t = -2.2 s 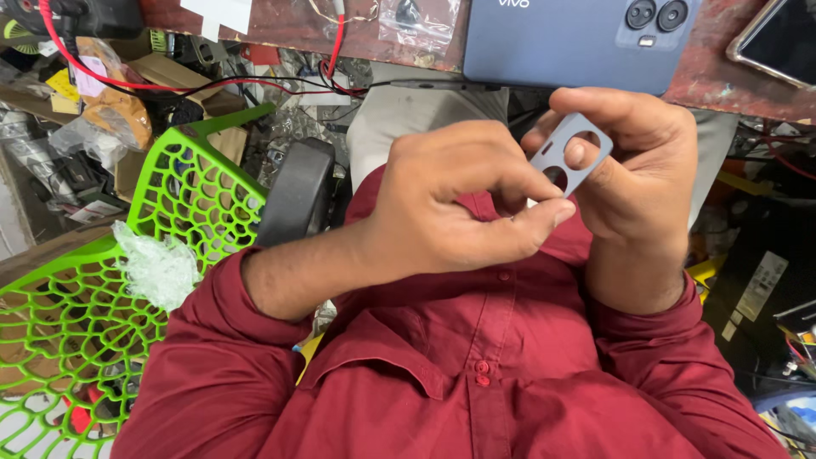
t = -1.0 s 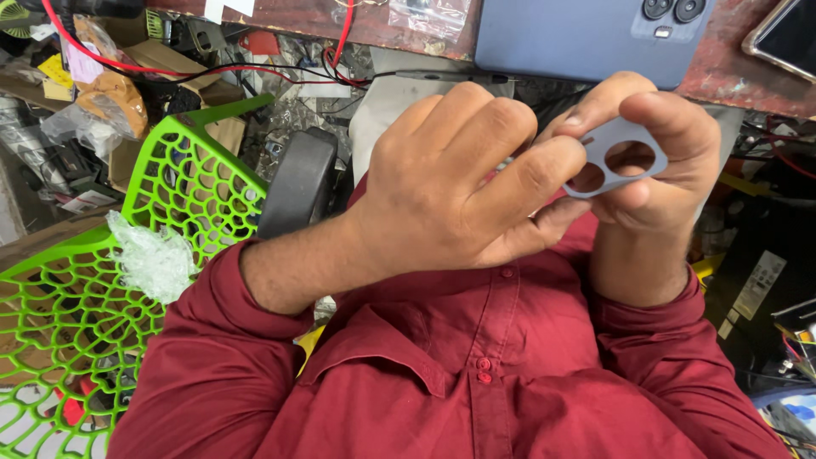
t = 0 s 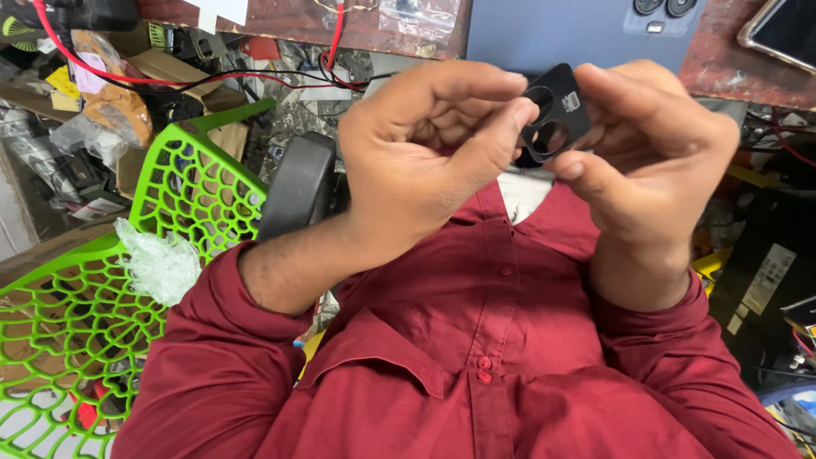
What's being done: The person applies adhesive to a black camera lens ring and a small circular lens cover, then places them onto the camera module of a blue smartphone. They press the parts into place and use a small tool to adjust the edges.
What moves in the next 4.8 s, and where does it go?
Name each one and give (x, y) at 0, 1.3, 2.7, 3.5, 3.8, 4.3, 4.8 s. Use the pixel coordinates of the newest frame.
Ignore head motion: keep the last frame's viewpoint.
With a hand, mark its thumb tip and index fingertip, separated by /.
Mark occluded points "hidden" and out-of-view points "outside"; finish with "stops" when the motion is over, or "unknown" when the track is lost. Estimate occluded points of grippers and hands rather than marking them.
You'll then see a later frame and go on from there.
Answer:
two-hole camera lens frame, black with grey back: (552, 115) (571, 126) (556, 149) (576, 144) (571, 146) (566, 150) (567, 153)
left hand: (518, 118)/(510, 89) (556, 126)/(548, 94) (505, 138)/(549, 112) (530, 146)/(552, 117) (520, 147)/(549, 118) (515, 147)/(542, 125) (508, 150)/(550, 116)
right hand: (551, 166)/(587, 76) (552, 163)/(573, 77) (542, 193)/(558, 112) (560, 191)/(580, 99) (551, 193)/(575, 104) (549, 192)/(565, 103) (545, 199)/(569, 102)

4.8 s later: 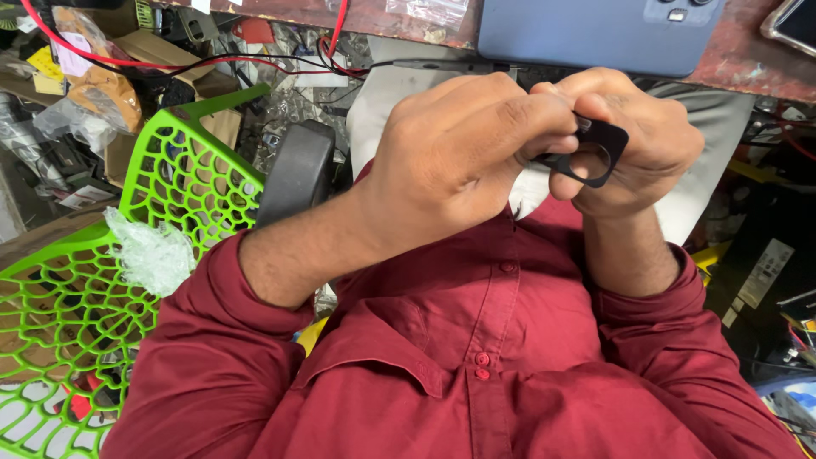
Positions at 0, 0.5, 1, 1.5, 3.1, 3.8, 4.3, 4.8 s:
two-hole camera lens frame, black with grey back: (580, 147) (600, 146) (597, 99) (569, 119) (577, 71) (558, 87) (497, 52) (490, 116)
left hand: (519, 143)/(569, 109) (561, 158)/(571, 139) (556, 111)/(564, 78) (530, 116)/(532, 103) (546, 103)/(542, 76) (520, 89)/(516, 3) (504, 62)/outside (501, 54)/(511, 84)
right hand: (554, 194)/(583, 93) (590, 189)/(609, 97) (621, 119)/(624, 72) (575, 130)/(574, 95) (595, 96)/(597, 52) (557, 94)/(592, 85) unknown

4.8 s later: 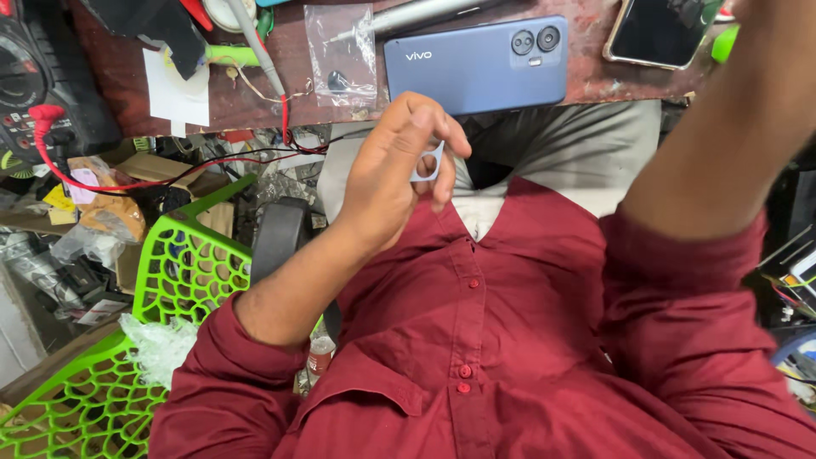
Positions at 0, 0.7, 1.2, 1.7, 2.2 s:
white and green adhesive tube: hidden (651, 82) (694, 50) (666, 61) (651, 62)
small white tube cap: hidden (471, 141) (503, 164) (521, 174) (521, 171)
left hand: (419, 114)/(437, 134) (489, 153)/(467, 124) (501, 174)/(488, 145) (513, 172)/(492, 163) (511, 166)/(481, 172)
right hand: outside (611, 80)/(645, 57) (651, 57)/(710, 71) (631, 57)/(682, 74) (630, 54)/(675, 70)

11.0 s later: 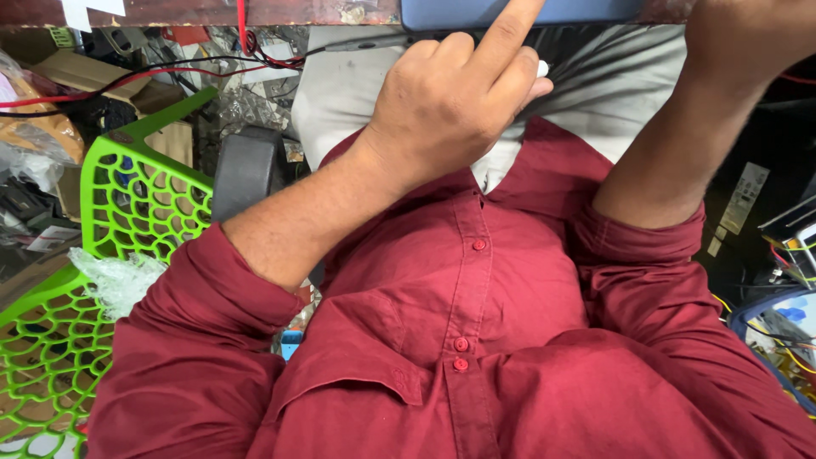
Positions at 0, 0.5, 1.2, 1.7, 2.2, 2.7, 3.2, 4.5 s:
two-hole camera lens frame, black with grey back: hidden hidden (463, 118) (457, 145) (457, 146) (457, 149) (455, 151) hidden
white and green adhesive tube: hidden hidden outside (629, 35) (627, 38) (633, 40) (632, 44) outside
small white tube cap: (542, 69) (541, 74) (521, 92) (522, 125) (521, 125) (522, 131) (521, 131) (511, 87)
left hand: (530, 80)/(506, 67) (531, 80)/(503, 62) (539, 118)/(546, 67) (535, 154)/(552, 98) (530, 151)/(550, 97) (537, 158)/(552, 110) (531, 158)/(549, 111) (527, 124)/(497, 24)

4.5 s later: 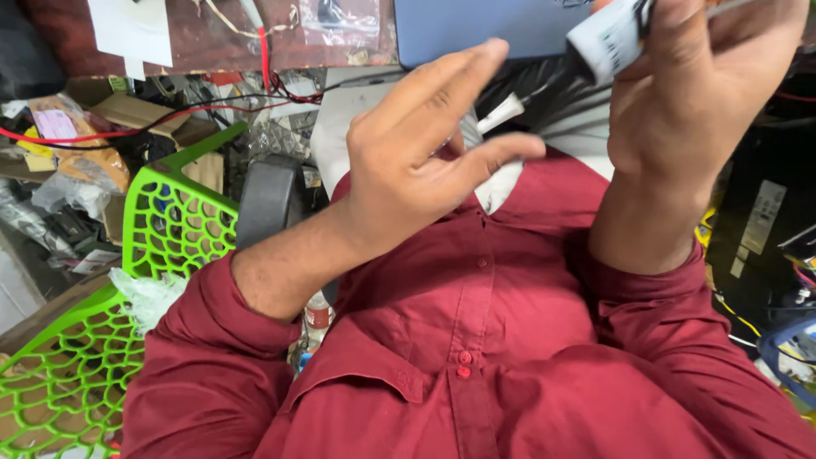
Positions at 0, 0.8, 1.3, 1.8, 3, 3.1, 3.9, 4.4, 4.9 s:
two-hole camera lens frame, black with grey back: hidden (464, 128) (510, 142) (517, 136) outside stops
left hand: (518, 146)/(484, 60) (455, 80)/(510, 81) (527, 191)/(520, 82) (517, 175)/(535, 92) (547, 29)/outside (552, 23)/outside (541, 32)/outside (534, 37)/outside (534, 36)/outside

